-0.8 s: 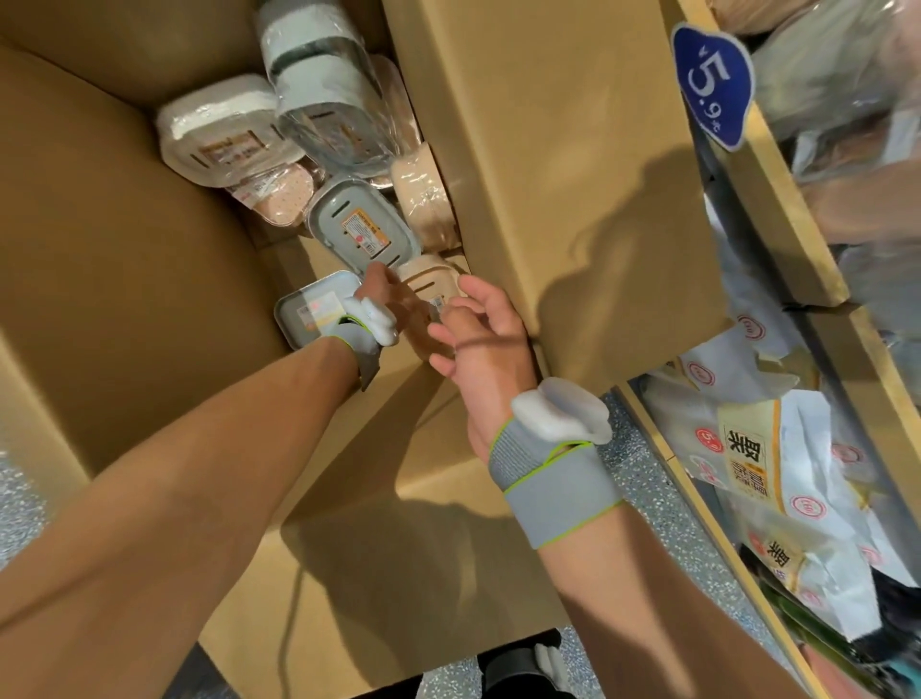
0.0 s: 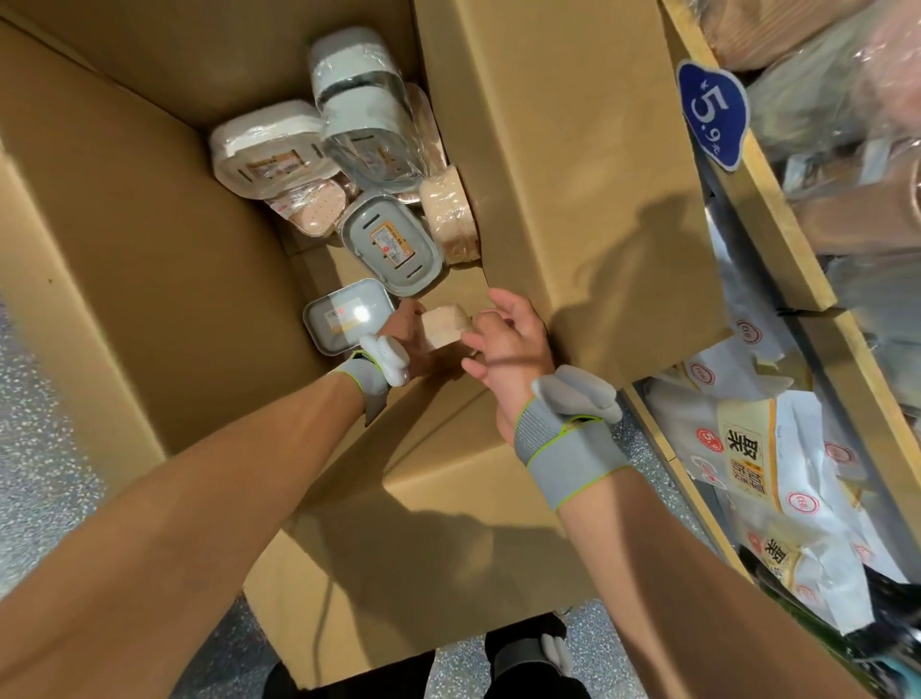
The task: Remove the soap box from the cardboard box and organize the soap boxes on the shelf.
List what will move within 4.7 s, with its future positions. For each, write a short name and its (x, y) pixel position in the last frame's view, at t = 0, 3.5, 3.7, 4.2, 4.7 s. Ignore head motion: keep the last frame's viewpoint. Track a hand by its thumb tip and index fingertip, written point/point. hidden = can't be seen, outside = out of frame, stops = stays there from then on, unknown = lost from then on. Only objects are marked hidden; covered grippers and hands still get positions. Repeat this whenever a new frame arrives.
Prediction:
pink soap box: (442, 326) (432, 362) (451, 390) outside hidden
pink soap box: (449, 213) (409, 267) (396, 277) (507, 441) hidden
left hand: (454, 353)/(425, 315) (386, 273)/(386, 270) (381, 295)/(371, 292) (467, 476)/(404, 410) unknown
right hand: (477, 315)/(482, 289) (440, 344)/(463, 300) (461, 378)/(487, 319) outside unknown

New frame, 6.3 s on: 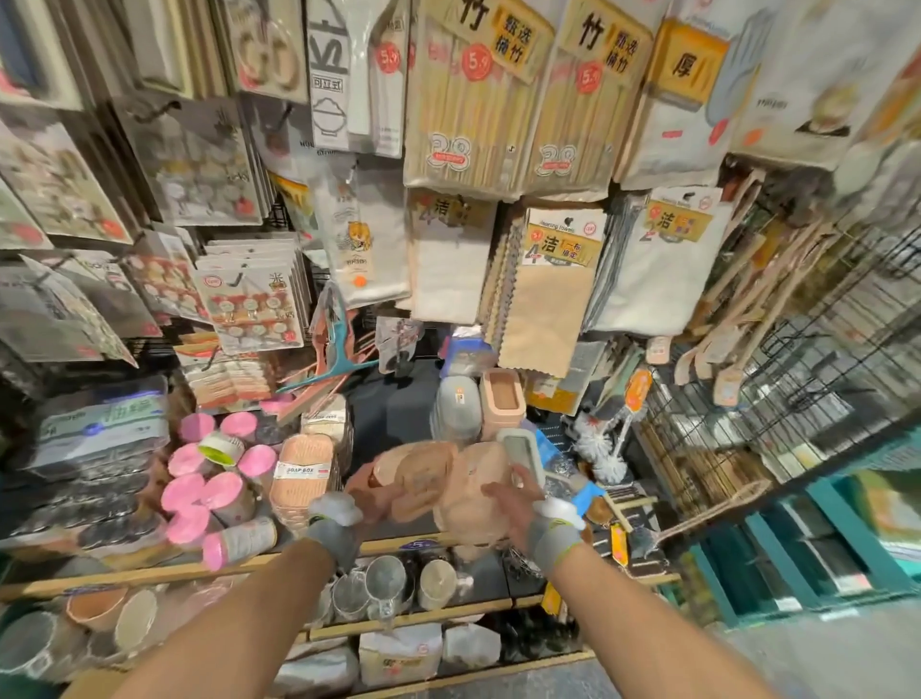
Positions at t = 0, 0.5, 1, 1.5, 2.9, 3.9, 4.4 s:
pink soap box: (473, 491) (526, 479) (546, 457) (542, 444) (498, 448) (558, 439) (559, 438)
pink soap box: (414, 477) (420, 478) (439, 450) (437, 433) (453, 441) (454, 467) (463, 464)
left hand: (412, 487)/(393, 470) (419, 494)/(396, 483) (452, 460)/(420, 448) (444, 454)/(435, 430) (480, 429)/(437, 425) (486, 460)/(445, 456) (496, 465)/(456, 456)
right hand: (473, 486)/(502, 463) (529, 474)/(545, 461) (552, 450)/(563, 436) (550, 430)/(559, 421) (503, 448)/(504, 410) (567, 433)/(569, 411) (569, 433)/(569, 411)

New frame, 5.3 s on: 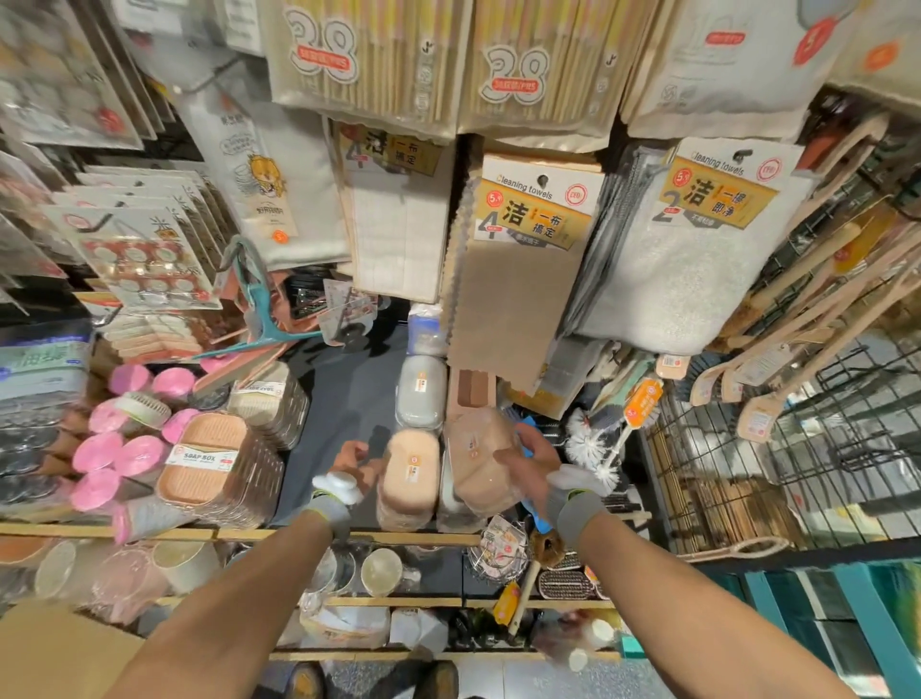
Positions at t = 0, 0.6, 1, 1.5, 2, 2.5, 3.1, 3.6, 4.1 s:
pink soap box: (482, 460) (393, 469) (368, 478) (362, 484) (380, 468) (408, 458) stops
left hand: (379, 461)/(366, 451) (352, 429)/(360, 413) (324, 445)/(329, 433) (316, 494)/(324, 464) (364, 475)/(345, 469) (405, 475)/(379, 470) (411, 475)/(390, 489) (417, 472)/(390, 480) (407, 478)/(397, 488)
right hand: (489, 449)/(508, 422) (402, 451)/(417, 419) (382, 448)/(403, 407) (383, 419)/(398, 411) (466, 441)/(468, 441) (490, 450)/(493, 451) (501, 460)/(503, 457) (501, 458)/(505, 454) (503, 466)/(500, 461)

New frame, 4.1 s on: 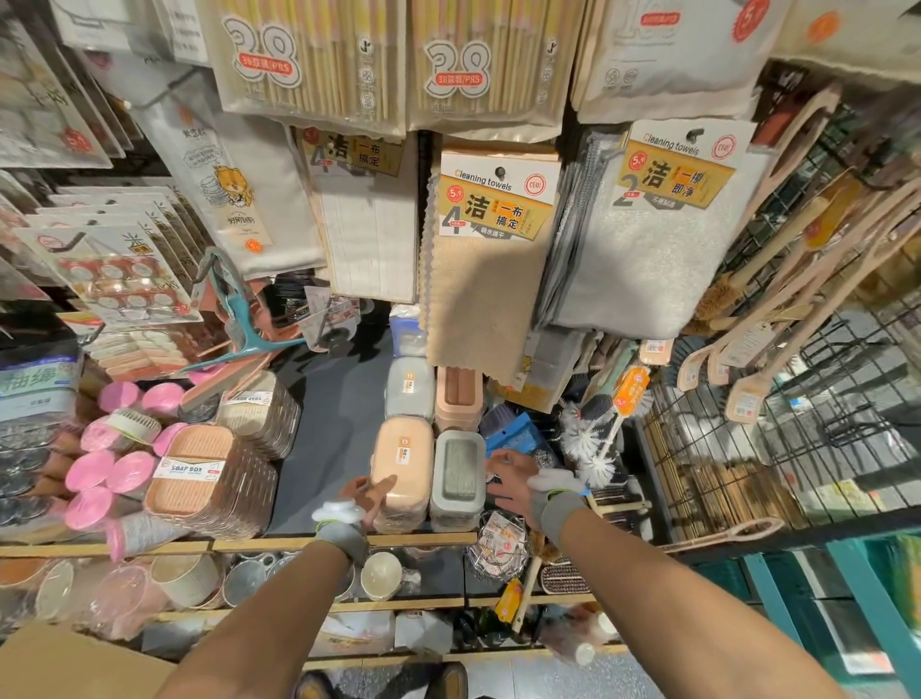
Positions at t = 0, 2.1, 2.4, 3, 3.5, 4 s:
left hand: (394, 478)/(385, 489) outside outside outside outside outside
right hand: (488, 461)/(486, 456) outside outside outside outside outside

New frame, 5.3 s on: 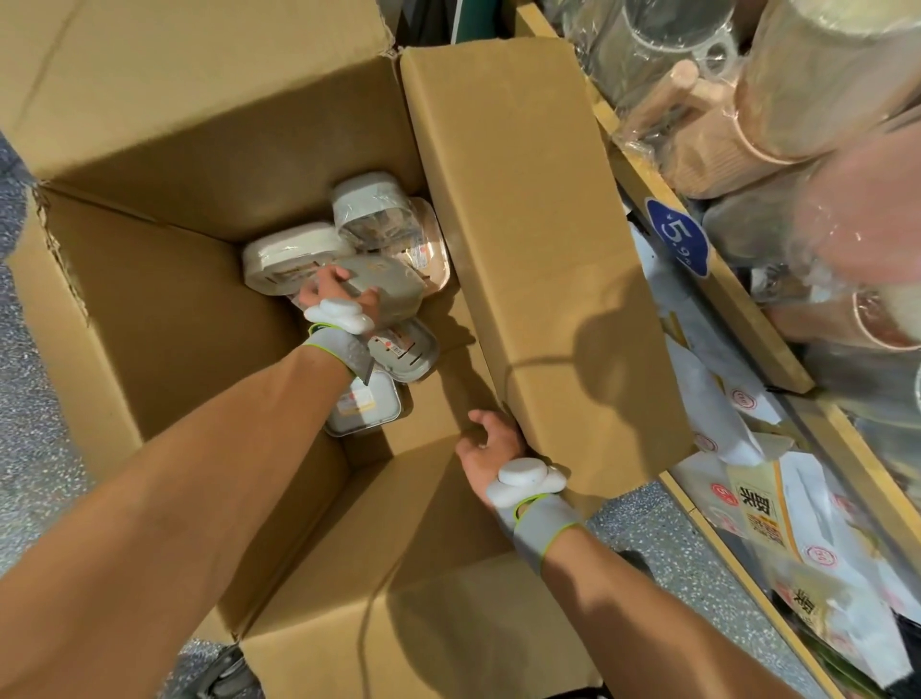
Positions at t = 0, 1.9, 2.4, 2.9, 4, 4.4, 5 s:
gray soap box: (374, 288) (436, 441) (438, 443) (438, 441) outside hidden hidden
gray soap box: (403, 347) (403, 347) (405, 341) (408, 351) (447, 431) outside hidden
right hand: (462, 437)/(467, 410) (444, 436)/(470, 404) (447, 433)/(472, 401) (448, 435)/(474, 402) outside/(837, 595) unknown

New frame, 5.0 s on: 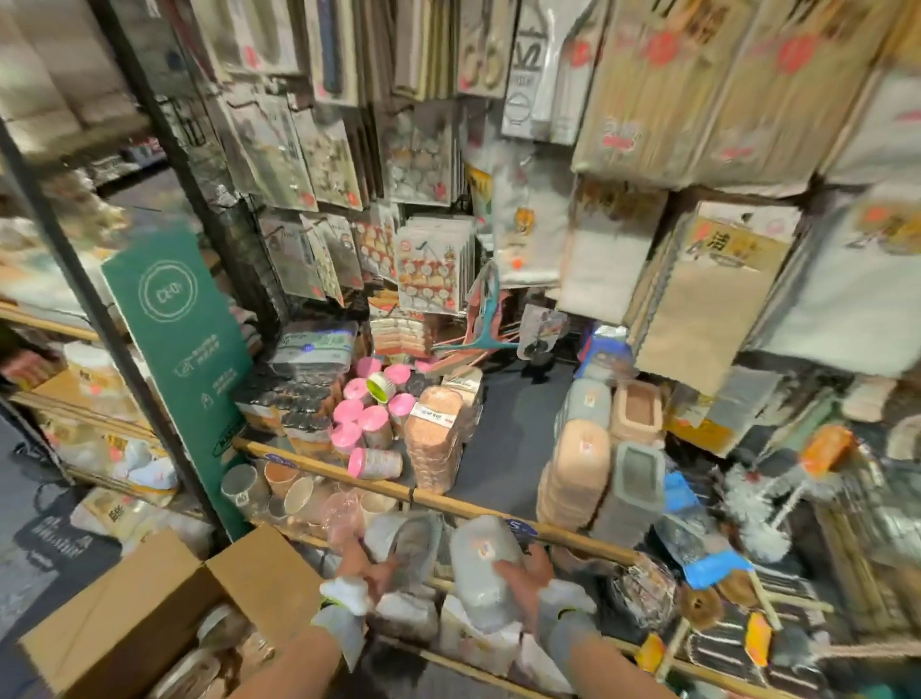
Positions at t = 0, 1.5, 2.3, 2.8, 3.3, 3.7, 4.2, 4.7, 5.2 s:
gray soap box: (488, 571) (576, 420) (558, 413) (610, 393) (611, 364) (607, 358) (606, 355) (596, 350) (591, 358)
gray soap box: (404, 545) (545, 377) (499, 364) (507, 350) (544, 376) (561, 384) (578, 371) (572, 377) (590, 393)
left hand: (392, 559)/(369, 538) (543, 394)/(526, 367) (487, 371)/(479, 364) (494, 349)/(495, 349) (532, 339)/(535, 351) (557, 332)/(551, 357) (548, 313)/(561, 343) (548, 329)/(538, 335) (604, 342)/(563, 348)
right hand: (480, 553)/(526, 549) (563, 425)/(596, 420) (548, 414)/(573, 409) (618, 387)/(630, 380) (646, 361)/(632, 359) (644, 352)/(625, 355) (648, 361)/(619, 367) (626, 368)/(621, 353) (614, 371)/(603, 371)

